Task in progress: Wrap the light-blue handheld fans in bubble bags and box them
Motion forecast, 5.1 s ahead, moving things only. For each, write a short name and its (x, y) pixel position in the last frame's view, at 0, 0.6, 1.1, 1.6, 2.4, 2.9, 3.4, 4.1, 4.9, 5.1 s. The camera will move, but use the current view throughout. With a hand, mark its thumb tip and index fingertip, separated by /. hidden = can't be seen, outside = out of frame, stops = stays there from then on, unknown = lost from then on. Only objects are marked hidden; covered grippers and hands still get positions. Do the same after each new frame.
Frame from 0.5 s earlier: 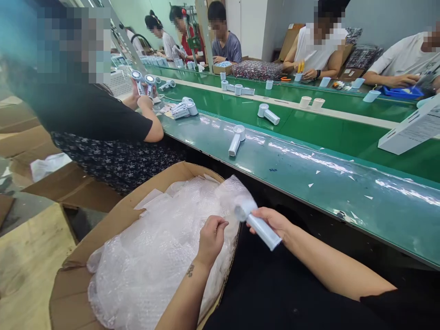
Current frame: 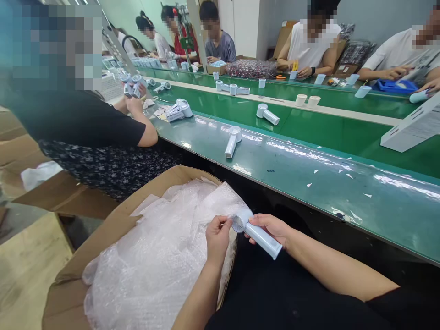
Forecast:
light-blue handheld fan: (257, 234) (252, 236) (252, 242) (260, 255) (307, 160) (323, 162) stops
clear bubble bag: (225, 204) (224, 206) (239, 221) (260, 252) (306, 158) (323, 164) stops
light-blue handheld fan: (232, 141) (232, 141) (232, 141) (232, 141) (232, 141) (232, 141) (236, 146) (245, 209) (244, 227) (249, 227)
clear bubble bag: hidden hidden hidden hidden hidden hidden hidden (222, 235) (218, 247) (224, 220)
left hand: (231, 219)/(230, 222) (229, 222)/(232, 220) (238, 242)/(241, 240) unknown
right hand: (248, 220)/(249, 222) (245, 221)/(251, 220) (256, 227)/(262, 230) (291, 286)/(302, 287) (310, 157)/(302, 154) (247, 123)/(258, 125) (235, 137)/(235, 137) (244, 196)/(239, 200) (240, 226)/(234, 218) (243, 224)/(242, 215)

